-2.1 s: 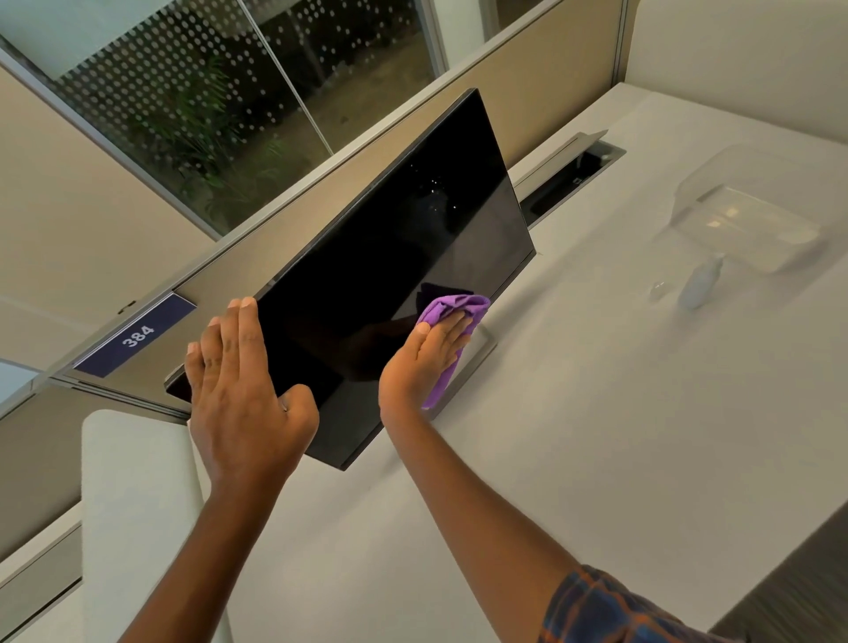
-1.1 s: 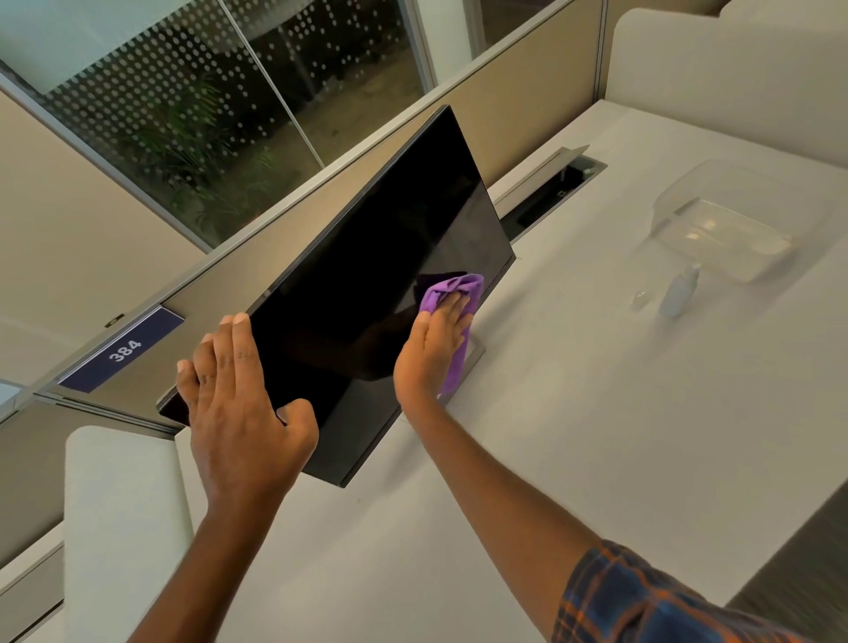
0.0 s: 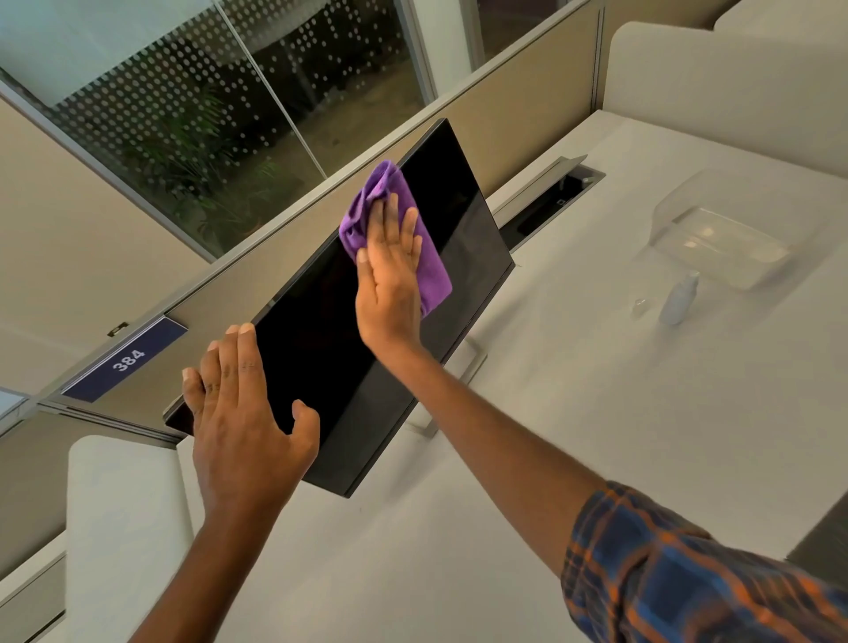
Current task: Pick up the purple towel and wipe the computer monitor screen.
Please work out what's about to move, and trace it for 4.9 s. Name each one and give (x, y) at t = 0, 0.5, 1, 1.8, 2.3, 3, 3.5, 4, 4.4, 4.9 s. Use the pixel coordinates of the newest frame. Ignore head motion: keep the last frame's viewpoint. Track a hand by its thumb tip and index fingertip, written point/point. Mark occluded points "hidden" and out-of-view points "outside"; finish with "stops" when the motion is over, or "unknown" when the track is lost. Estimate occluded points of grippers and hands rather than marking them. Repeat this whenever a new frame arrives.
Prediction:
purple towel: (400, 239) (482, 291) (452, 338) (506, 261) (490, 262) (502, 262) (442, 353) (361, 446) (297, 534) (313, 571)
left hand: (296, 400)/(242, 331) (297, 399)/(245, 330) (270, 393)/(232, 327) (271, 395)/(233, 324) (274, 399)/(232, 325) (270, 404)/(238, 328) (274, 401)/(234, 325) (269, 395)/(236, 325) (272, 393)/(235, 326) (281, 451)/(247, 408)
right hand: (371, 253)/(388, 211) (465, 306)/(489, 283) (427, 347)/(454, 324) (485, 272)/(514, 243) (456, 257)/(478, 226) (491, 278)/(511, 265) (444, 353)/(448, 345) (376, 435)/(379, 428) (314, 503)/(318, 494) (319, 514)/(318, 515)

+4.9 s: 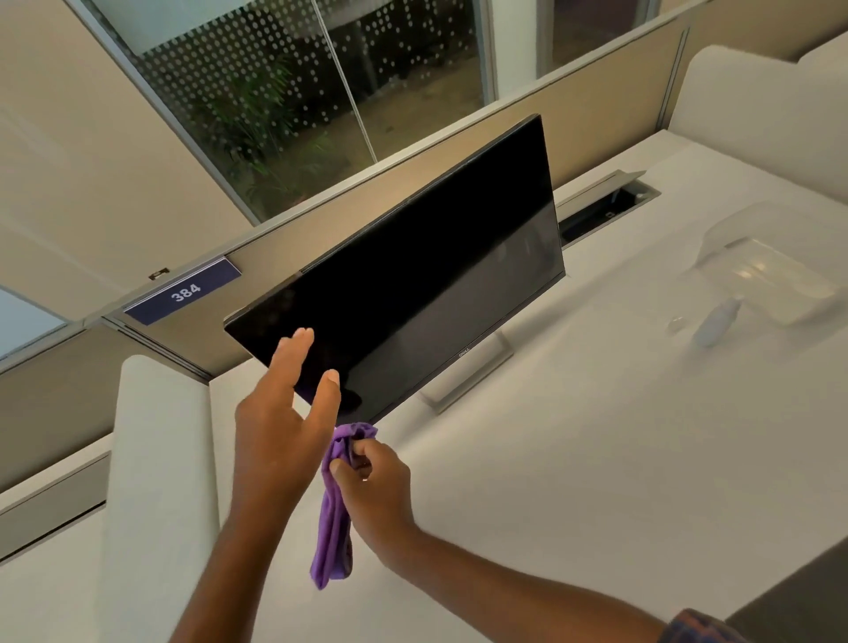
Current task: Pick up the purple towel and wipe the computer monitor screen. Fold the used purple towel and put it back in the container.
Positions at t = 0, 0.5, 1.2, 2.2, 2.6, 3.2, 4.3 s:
purple towel: (334, 501) (480, 443) (607, 365) (714, 298) (762, 243) (820, 199) (777, 236)
left hand: (333, 381)/(308, 338) (520, 490)/(463, 434) (612, 445)/(590, 412) (671, 308)/(657, 299) (707, 249)/(688, 247) (776, 202)/(767, 210) (738, 224)/(719, 231)
right hand: (346, 453)/(345, 455) (485, 409)/(493, 399) (621, 333)/(650, 306) (753, 281)/(770, 275) (819, 216)/(829, 210) (845, 179)/outside (789, 202)/(784, 201)

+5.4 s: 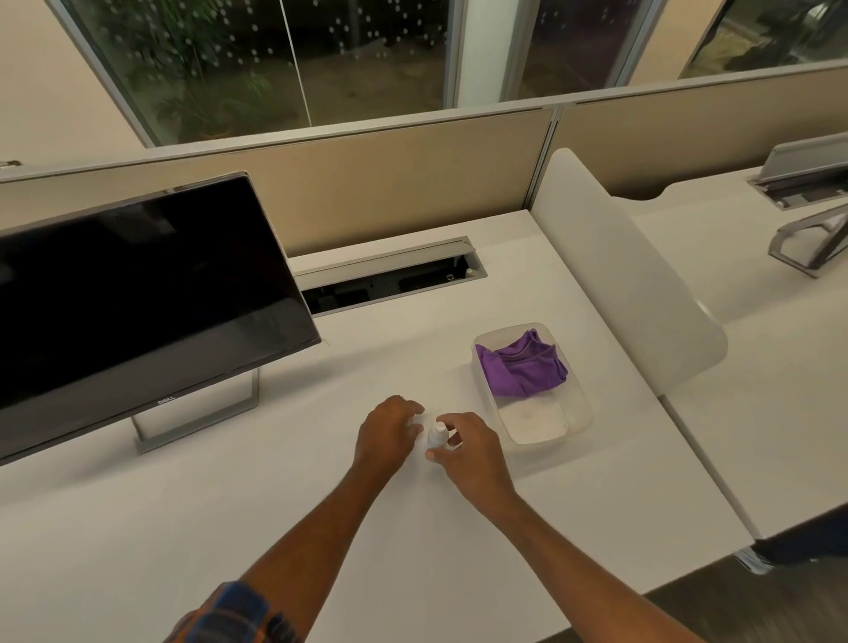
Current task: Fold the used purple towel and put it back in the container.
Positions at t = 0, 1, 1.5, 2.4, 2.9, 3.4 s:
small spray bottle with green label: (439, 439) (438, 424) (435, 429) (451, 423) (468, 413) (548, 388)
small clear bottle cap: (416, 420) (401, 394) (399, 408) (421, 396) (437, 389) (526, 371)
left hand: (417, 423)/(418, 410) (394, 391)/(394, 381) (395, 407)/(396, 392) (415, 398)/(416, 387) (432, 389)/(434, 380) (529, 374)/(529, 355)
right hand: (425, 454)/(439, 428) (431, 435)/(437, 406) (424, 440)/(435, 405) (429, 414)/(444, 393) (445, 405)/(457, 384) (524, 383)/(532, 367)

